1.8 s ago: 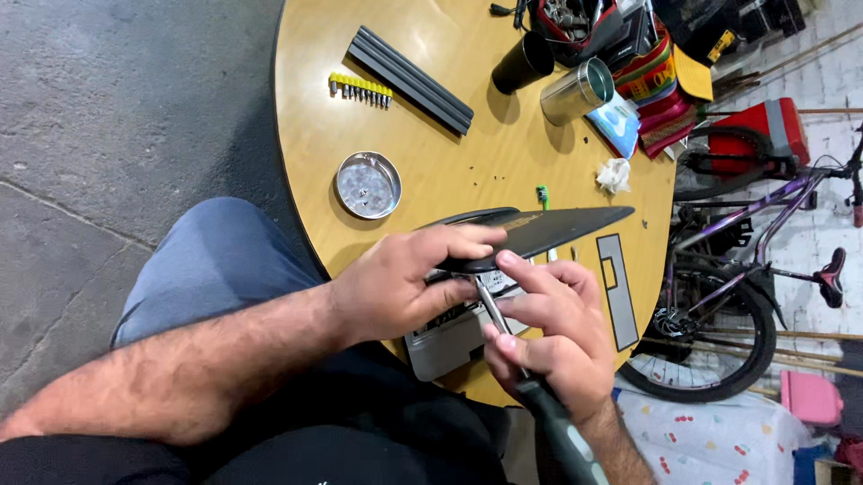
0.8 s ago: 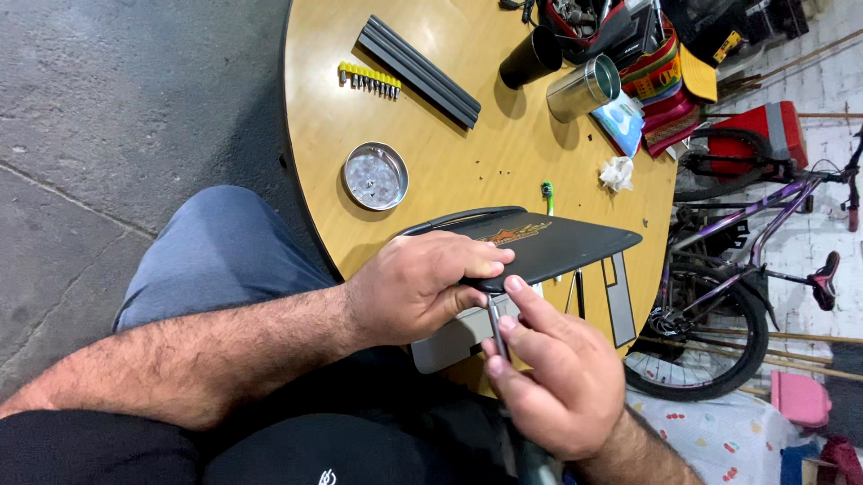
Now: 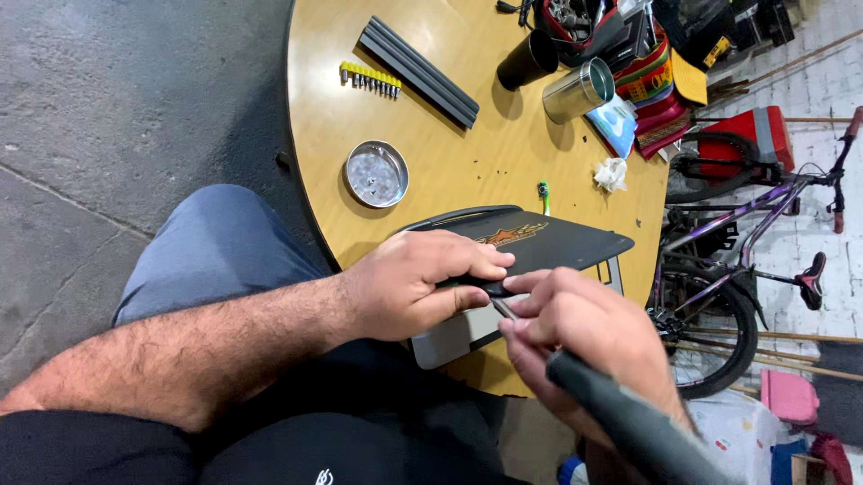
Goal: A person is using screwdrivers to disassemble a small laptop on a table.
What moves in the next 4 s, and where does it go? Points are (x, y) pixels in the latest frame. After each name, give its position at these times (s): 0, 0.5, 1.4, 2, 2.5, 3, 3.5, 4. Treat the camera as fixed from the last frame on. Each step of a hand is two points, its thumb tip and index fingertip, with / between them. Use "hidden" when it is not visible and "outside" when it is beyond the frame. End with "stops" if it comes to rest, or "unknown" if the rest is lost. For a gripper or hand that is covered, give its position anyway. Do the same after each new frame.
screwdriver with dark green handle: (600, 397) (577, 405) (537, 415) (642, 331) (559, 422) (500, 376) (521, 411) (494, 389)
right hand: (506, 328)/(537, 343) (506, 347)/(519, 356) (499, 337)/(516, 355) (508, 316)/(530, 320) (510, 354)/(522, 356) (472, 324)/(478, 344) (475, 343)/(490, 359) (466, 318)/(471, 337)

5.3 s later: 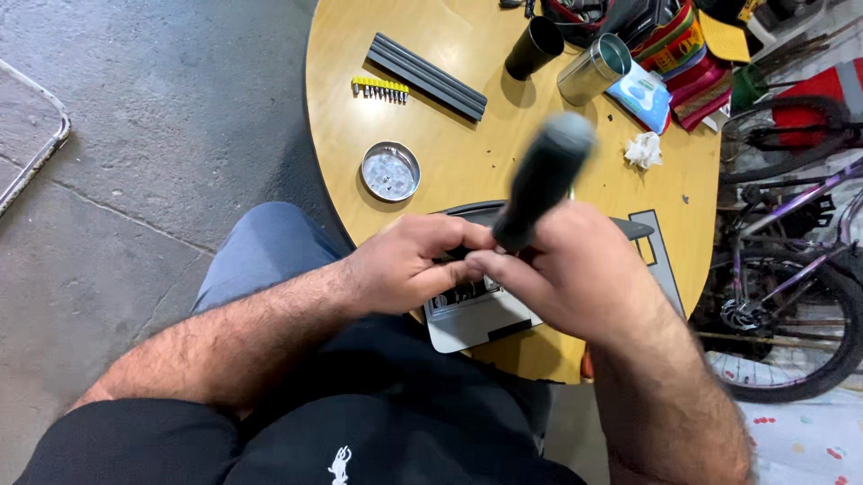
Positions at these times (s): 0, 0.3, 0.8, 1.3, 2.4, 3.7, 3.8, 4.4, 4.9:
small laptop with dark lid and white interior: (485, 280) (504, 267) (542, 268) (557, 276) (517, 255) (521, 268) (512, 264) (484, 246) (497, 252)
screwdriver with dark green handle: (537, 191) (668, 340) (632, 389) (590, 380) (551, 349) (512, 348) (514, 347) (536, 345) (578, 344)
left hand: (476, 266)/(493, 251) (481, 274)/(499, 250) (491, 265)/(509, 248) (514, 281)/(535, 254) (459, 201)/(484, 182) (457, 310)/(504, 288) (459, 299)/(497, 284) (375, 289)/(384, 227) (375, 281)/(383, 256)
right hand: (483, 262)/(519, 266) (535, 310)/(552, 289) (575, 336)/(579, 326) (567, 329)/(563, 317) (521, 309)/(529, 295) (489, 343)/(505, 297) (490, 343)/(503, 297) (506, 343)/(511, 297) (545, 328)/(534, 290)

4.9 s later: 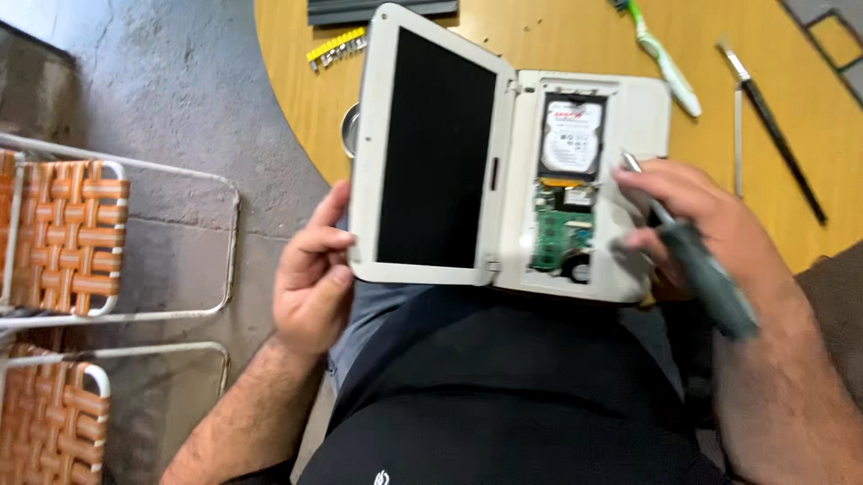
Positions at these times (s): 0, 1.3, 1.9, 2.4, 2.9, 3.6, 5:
small laptop with dark lid and white interior: (499, 175) (523, 192) (527, 193) (531, 195) (534, 195) (504, 197) (530, 185)
screwdriver with dark green handle: (688, 248) (624, 364) (628, 375) (633, 418) (681, 403) (661, 386) (617, 448)
left hand: (345, 271)/(345, 242) (423, 337)/(429, 318) (434, 345)/(450, 312) (442, 342)/(463, 313) (479, 339)/(502, 338) (505, 335)/(493, 348) (518, 337)/(492, 326)
right hand: (619, 243)/(605, 191) (510, 375)/(504, 345) (511, 385)/(519, 355) (498, 381)/(524, 363) (546, 407)/(549, 363) (547, 375)/(554, 359) (536, 369)/(549, 368)

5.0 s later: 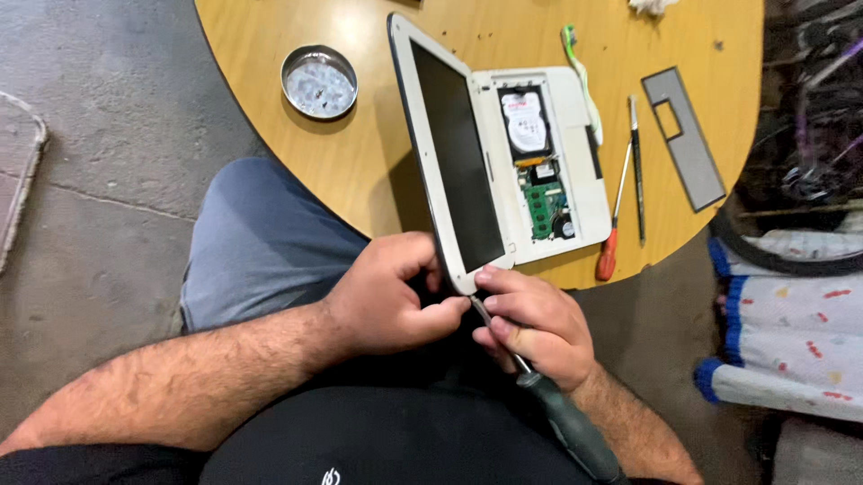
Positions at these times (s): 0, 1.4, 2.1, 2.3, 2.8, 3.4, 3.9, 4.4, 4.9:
small laptop with dark lid and white interior: (492, 164) (520, 165) (534, 168) (530, 167) (524, 165) (515, 165) (541, 168) (497, 143) (469, 146)
screwdriver with dark green handle: (546, 393) (610, 352) (585, 340) (578, 346) (574, 338) (553, 342) (602, 338) (612, 289) (583, 213)
left hand: (456, 306)/(433, 295) (427, 284)/(410, 266) (429, 281)/(419, 274) (434, 288)/(421, 274) (431, 280)/(416, 276) (427, 277)/(408, 270) (463, 296)/(454, 278) (469, 285)/(446, 276) (469, 290)/(436, 282)
right hand: (477, 331)/(491, 329) (534, 316)/(545, 303) (524, 297)/(540, 294) (521, 295)/(539, 297) (531, 282)/(548, 296) (517, 289)/(529, 292) (524, 295)/(541, 282) (520, 254)/(509, 246) (480, 228)/(483, 201)

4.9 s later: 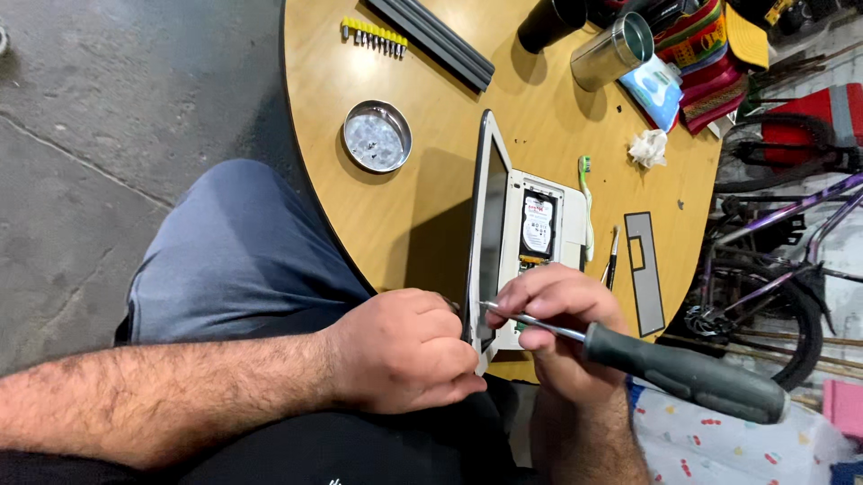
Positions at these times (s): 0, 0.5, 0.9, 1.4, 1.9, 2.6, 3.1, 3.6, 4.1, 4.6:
small laptop with dark lid and white interior: (519, 249) (505, 246) (504, 248) (500, 250) (506, 268) (507, 273) (503, 278) (515, 285) (524, 289) (520, 282)
screwdriver with dark green handle: (634, 358) (617, 355) (627, 363) (615, 336) (639, 300) (629, 297) (604, 275) (573, 297) (633, 266) (634, 231)
left hand: (485, 382)/(454, 365) (479, 390)/(452, 366) (478, 375)/(458, 364) (475, 372)/(448, 360) (471, 390)/(442, 378) (478, 406)/(451, 377) (474, 393)/(450, 370) (473, 390)/(450, 367) (480, 400)/(456, 339) (429, 380)/(475, 304)
right hand: (533, 339)/(535, 311) (520, 331)/(557, 309) (505, 327)/(536, 330) (515, 299)/(527, 295) (529, 268)/(557, 275) (513, 268)/(539, 270) (507, 236)/(525, 243) (534, 234)/(535, 238) (544, 237)/(565, 241) (526, 214)/(553, 217)

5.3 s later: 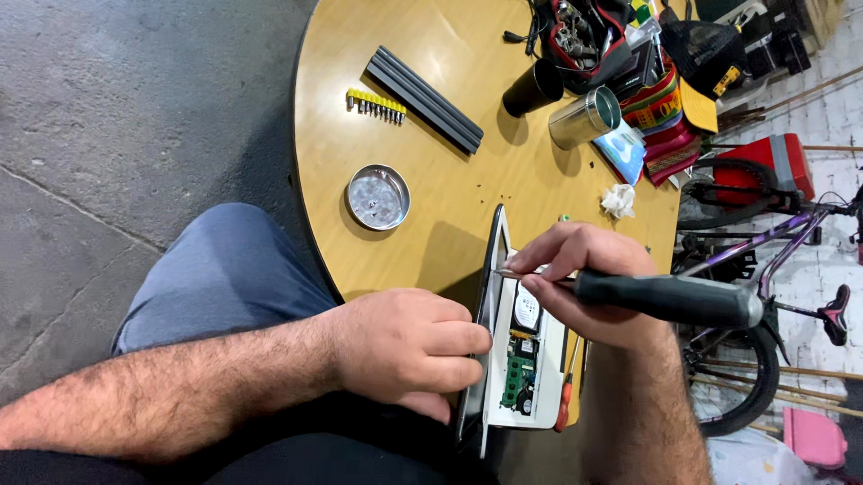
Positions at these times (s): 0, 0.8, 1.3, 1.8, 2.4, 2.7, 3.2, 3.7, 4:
small laptop with dark lid and white interior: (512, 337) (508, 350) (513, 347) (496, 350) (500, 353) (520, 349) (500, 334) (499, 333) (498, 327)
screwdriver with dark green handle: (628, 291) (609, 256) (610, 286) (556, 270) (578, 271) (574, 260) (538, 258) (513, 261) (535, 269)
left hand: (458, 421)/(469, 372) (448, 458)/(446, 405) (460, 452)/(479, 389) (470, 448)/(461, 381) (473, 444)/(463, 377) (483, 437)/(473, 376) (454, 456)/(456, 351) (454, 453)/(455, 352) (449, 444)/(459, 348)
right hand: (521, 280)/(553, 286) (532, 237)/(542, 243) (552, 260)/(545, 242) (492, 258)/(519, 230) (525, 247)/(552, 227) (537, 242)/(558, 226) (497, 255)/(518, 228) (513, 253)/(520, 246) (519, 261)/(531, 251)

